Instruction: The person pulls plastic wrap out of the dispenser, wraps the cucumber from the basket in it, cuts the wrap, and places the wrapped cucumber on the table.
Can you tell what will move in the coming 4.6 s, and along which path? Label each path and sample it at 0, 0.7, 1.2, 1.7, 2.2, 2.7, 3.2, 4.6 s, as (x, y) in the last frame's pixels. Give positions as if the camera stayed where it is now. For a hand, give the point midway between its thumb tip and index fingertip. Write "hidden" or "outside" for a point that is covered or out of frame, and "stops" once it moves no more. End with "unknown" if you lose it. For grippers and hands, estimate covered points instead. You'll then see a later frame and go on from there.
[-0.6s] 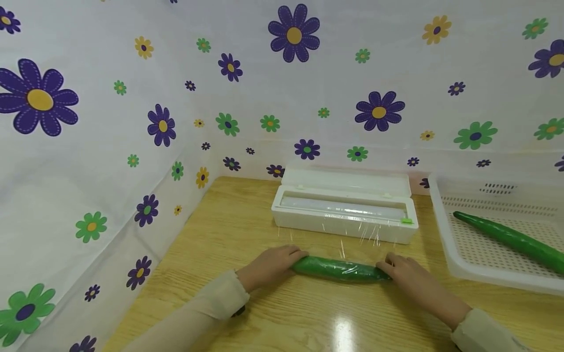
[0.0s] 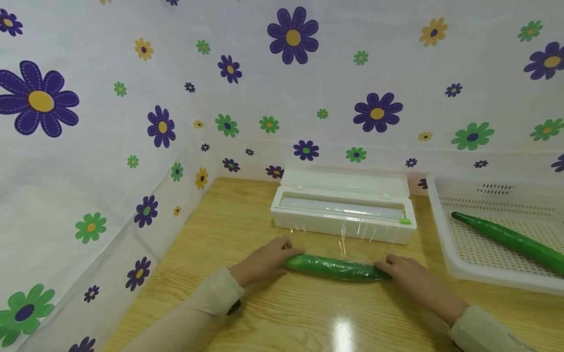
green cucumber: (337, 268) (335, 267) (337, 264) (338, 266) (337, 259) (338, 256) (338, 254) (337, 245)
clear plastic wrap sheet: (339, 247) (338, 247) (339, 245) (340, 245) (339, 241) (340, 239) stops
left hand: (286, 255) (271, 254) (278, 251) (287, 255) (287, 250) (287, 245) (288, 246) (288, 236)
right hand: (368, 263) (368, 264) (369, 259) (368, 267) (366, 262) (368, 257) (369, 254) (369, 246)

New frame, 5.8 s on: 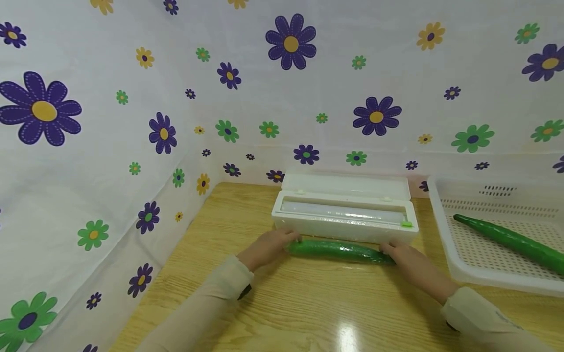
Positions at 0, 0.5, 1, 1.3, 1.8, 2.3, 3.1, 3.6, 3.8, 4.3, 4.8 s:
left hand: (287, 239) (286, 240) (280, 243) (278, 243) (291, 233) (279, 213) (282, 213) (282, 213) (281, 212) (318, 205) (368, 212)
right hand: (371, 251) (371, 251) (372, 250) (376, 251) (380, 237) (394, 219) (395, 215) (391, 219) (390, 220) (389, 218) (386, 222)

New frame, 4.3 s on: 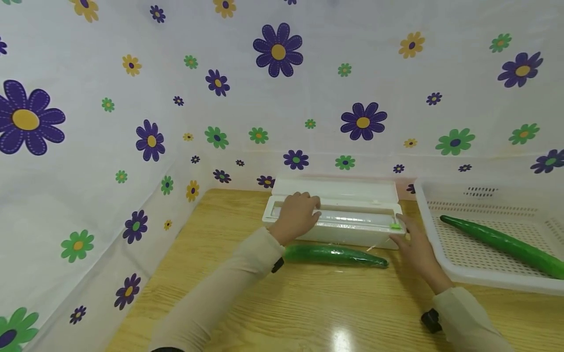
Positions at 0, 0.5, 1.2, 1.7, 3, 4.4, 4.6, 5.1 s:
small green slide cutter: (395, 227) (395, 227) (396, 228) (396, 228) (349, 223) (301, 220) (280, 218) (276, 217)
left hand: (308, 209) (357, 215) (382, 223) (380, 225) (335, 222) (290, 218) (269, 217) (267, 216)

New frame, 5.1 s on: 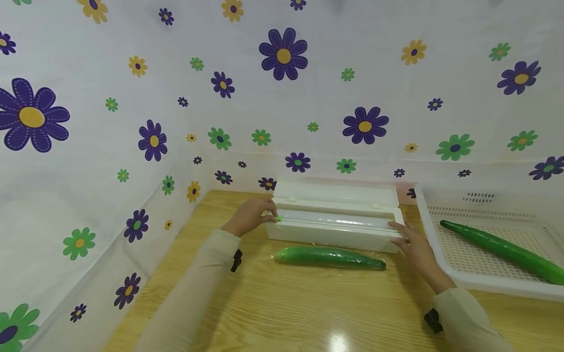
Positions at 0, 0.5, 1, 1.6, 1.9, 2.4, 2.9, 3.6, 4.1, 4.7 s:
green cucumber: (330, 257) (330, 257) (330, 257) (330, 257) (330, 257) (334, 251) (333, 257) (337, 270) (336, 272) (333, 277)
clear plastic wrap sheet: (331, 246) (331, 246) (331, 246) (331, 246) (331, 246) (335, 246) (335, 252) (337, 264) (336, 270) (333, 275)
left hand: (268, 217) (260, 216) (260, 215) (275, 232) (291, 232) (298, 245) (294, 250) (294, 266) (293, 265) (271, 250)
right hand: (375, 228) (375, 227) (377, 228) (384, 227) (372, 235) (358, 257) (357, 260) (361, 269) stops

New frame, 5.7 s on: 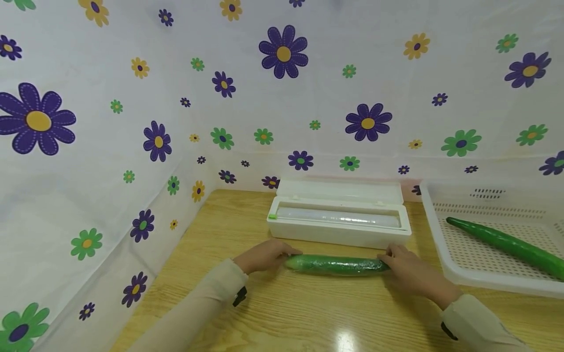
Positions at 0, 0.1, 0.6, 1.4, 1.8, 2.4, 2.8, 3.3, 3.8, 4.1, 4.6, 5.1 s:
green cucumber: (337, 265) (338, 265) (339, 264) (340, 260) (337, 254) (335, 256) (324, 251) (276, 248) (241, 247) (232, 248) (232, 248) (237, 244)
clear plastic wrap sheet: (337, 265) (338, 265) (339, 264) (340, 260) (337, 254) (335, 256) (324, 251) (276, 248) (241, 247) (232, 248) (232, 248) (237, 244)
left hand: (285, 250) (286, 249) (287, 255) (285, 251) (279, 249) (282, 249) (274, 244) (232, 240) (202, 240) (194, 242) (190, 243) (194, 234)
right hand: (368, 259) (369, 259) (370, 267) (369, 264) (372, 254) (364, 260) (354, 255) (308, 252) (277, 249) (269, 249) (270, 248) (275, 247)

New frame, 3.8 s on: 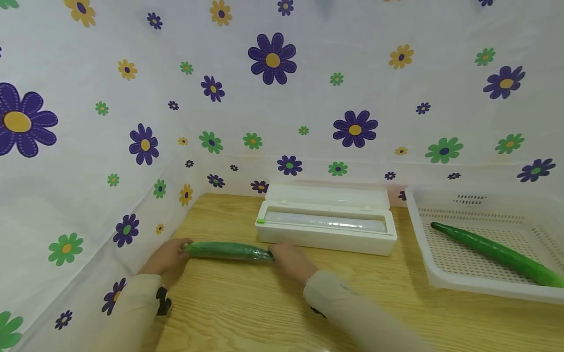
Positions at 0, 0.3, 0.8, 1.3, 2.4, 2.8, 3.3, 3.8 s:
left hand: (190, 245) (181, 247) (177, 248) (181, 239) (275, 217) (283, 217) (287, 217) (286, 213)
right hand: (265, 253) (257, 254) (259, 253) (263, 252) (360, 218) (362, 224) (363, 219) (367, 217)

